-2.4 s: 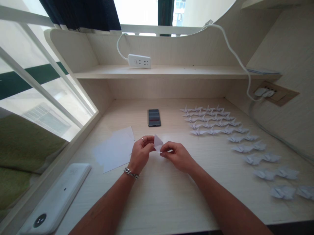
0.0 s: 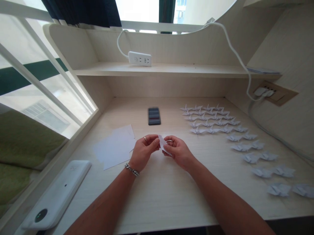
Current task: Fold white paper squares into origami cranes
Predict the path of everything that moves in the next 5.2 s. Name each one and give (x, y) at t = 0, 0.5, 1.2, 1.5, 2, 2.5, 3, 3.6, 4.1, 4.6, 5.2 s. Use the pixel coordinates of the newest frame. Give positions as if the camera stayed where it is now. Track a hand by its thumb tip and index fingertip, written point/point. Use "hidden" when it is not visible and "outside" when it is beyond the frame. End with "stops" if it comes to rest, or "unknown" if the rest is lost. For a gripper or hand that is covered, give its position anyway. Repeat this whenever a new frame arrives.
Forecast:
left hand: (160, 140)/(160, 138) (160, 141)/(160, 138) (163, 143)/(157, 142) (164, 145)/(159, 143) (164, 147)/(160, 147) (163, 143)/(160, 149) (163, 143)/(161, 148) (162, 142)/(158, 149) (161, 143)/(158, 142) stops
right hand: (163, 145)/(165, 142) (164, 147)/(165, 142) (160, 146)/(159, 143) (163, 140)/(160, 143) (165, 139)/(163, 144) (163, 143)/(162, 139) (165, 140)/(165, 146) (159, 146)/(163, 152) (158, 149)/(162, 154) (158, 148)/(162, 154) (160, 146)/(161, 151)

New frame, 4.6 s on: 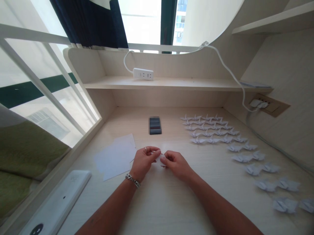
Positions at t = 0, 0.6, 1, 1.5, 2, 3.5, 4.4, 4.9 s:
left hand: (162, 152)/(159, 151) (163, 153)/(159, 151) (162, 154)/(158, 151) (163, 154)/(161, 154) (163, 154)/(161, 151) (165, 156)/(163, 155) stops
right hand: (159, 158)/(163, 164) (161, 155)/(162, 161) (162, 156)/(163, 161) (163, 155)/(163, 156) (164, 154)/(163, 150) (164, 155)/(163, 154) stops

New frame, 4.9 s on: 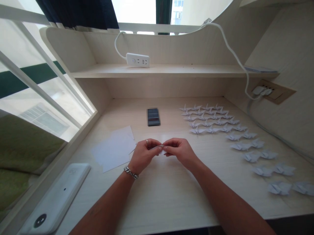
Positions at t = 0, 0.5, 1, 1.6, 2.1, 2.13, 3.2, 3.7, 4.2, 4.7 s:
right hand: (163, 148)/(162, 146) (164, 149)/(163, 146) (164, 147)/(163, 146) (164, 146)/(163, 146) (164, 145)/(164, 145) stops

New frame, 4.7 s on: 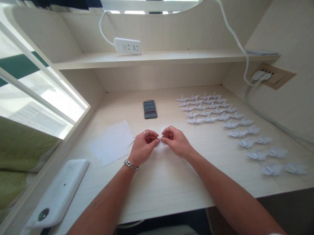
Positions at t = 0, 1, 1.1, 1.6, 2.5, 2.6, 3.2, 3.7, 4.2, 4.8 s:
partly folded white paper crane: (160, 142) (161, 140) (160, 136) (159, 135) (160, 142) stops
right hand: (162, 139)/(163, 136) (165, 136)/(165, 133) (168, 132)/(166, 130) (159, 136)/(159, 131) (159, 141)/(160, 140) (159, 141)/(160, 140) (159, 141)/(160, 140) (160, 140)/(160, 140) stops

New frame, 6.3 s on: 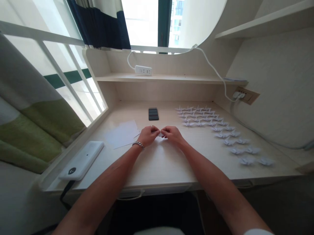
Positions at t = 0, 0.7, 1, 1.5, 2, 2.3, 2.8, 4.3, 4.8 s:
partly folded white paper crane: (160, 135) (161, 144) (159, 142) (158, 139) (159, 143) (160, 141) (159, 136) (155, 134) (155, 133)
left hand: (159, 132)/(160, 134) (160, 141)/(160, 144) (158, 139)/(159, 142) (154, 138)/(155, 140) (157, 141)/(157, 143) (156, 138)/(157, 140) (160, 136)/(158, 138) (158, 136)/(156, 131) (158, 135)/(156, 130)
right hand: (161, 132)/(161, 134) (163, 142)/(162, 144) (160, 139)/(158, 141) (165, 138)/(163, 140) (161, 141)/(161, 143) (162, 138)/(161, 140) (160, 134)/(160, 137) (159, 135)/(158, 131) (160, 135)/(158, 131)

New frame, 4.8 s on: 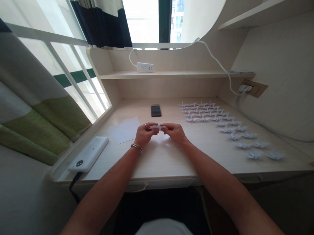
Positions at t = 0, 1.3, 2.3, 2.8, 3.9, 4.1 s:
partly folded white paper crane: (158, 127) (161, 133) stops
left hand: (160, 129)/(158, 125) (161, 131)/(159, 130) (161, 133)/(160, 131) (162, 132)/(160, 131) stops

